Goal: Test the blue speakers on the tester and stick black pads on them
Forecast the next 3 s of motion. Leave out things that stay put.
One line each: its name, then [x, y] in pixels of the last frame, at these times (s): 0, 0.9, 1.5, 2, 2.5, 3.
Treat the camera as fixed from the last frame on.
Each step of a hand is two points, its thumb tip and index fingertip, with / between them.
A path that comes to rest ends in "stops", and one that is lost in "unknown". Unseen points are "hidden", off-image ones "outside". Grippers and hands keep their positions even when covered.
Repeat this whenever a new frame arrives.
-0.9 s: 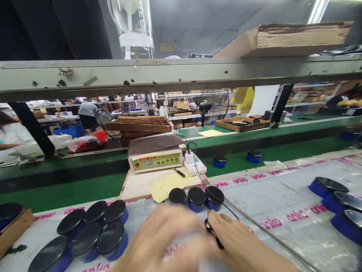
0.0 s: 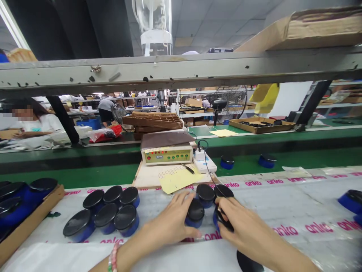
blue speaker with black top: [195, 212] [196, 217] [196, 217] [196, 214] [202, 209] [199, 206]
blue speaker with black top: [205, 195] [204, 187] [179, 197] [146, 199] stops
blue speaker with black top: [223, 193] [223, 193] [223, 193] [223, 193] [223, 193] [217, 187]
blue speaker with black top: [222, 219] [226, 226] stops
black test cable: [212, 180] [209, 173] [203, 165] [212, 172] [211, 175] [210, 171]
left hand: [203, 241]/[200, 194] [209, 198]/[204, 176] [182, 206]/[180, 181] [199, 232]/[194, 199] [211, 227]/[205, 197] [211, 206]/[204, 181]
right hand: [222, 216]/[219, 214] [217, 185]/[217, 179] [198, 173]/[199, 173] [216, 195]/[216, 188] [206, 198]/[212, 204] [215, 188]/[216, 185]

